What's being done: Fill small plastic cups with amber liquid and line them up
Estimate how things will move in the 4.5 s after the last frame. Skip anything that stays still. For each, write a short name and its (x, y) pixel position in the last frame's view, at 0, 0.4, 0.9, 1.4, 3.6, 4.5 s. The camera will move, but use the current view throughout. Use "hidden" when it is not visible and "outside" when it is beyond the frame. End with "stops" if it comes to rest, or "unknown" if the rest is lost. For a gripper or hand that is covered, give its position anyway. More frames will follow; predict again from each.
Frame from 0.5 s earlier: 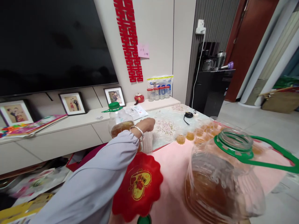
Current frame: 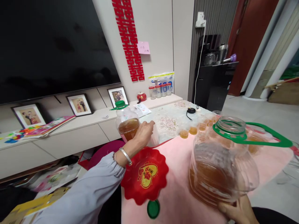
small clear plastic cup: hidden hidden hidden hidden (148, 158) (152, 163)

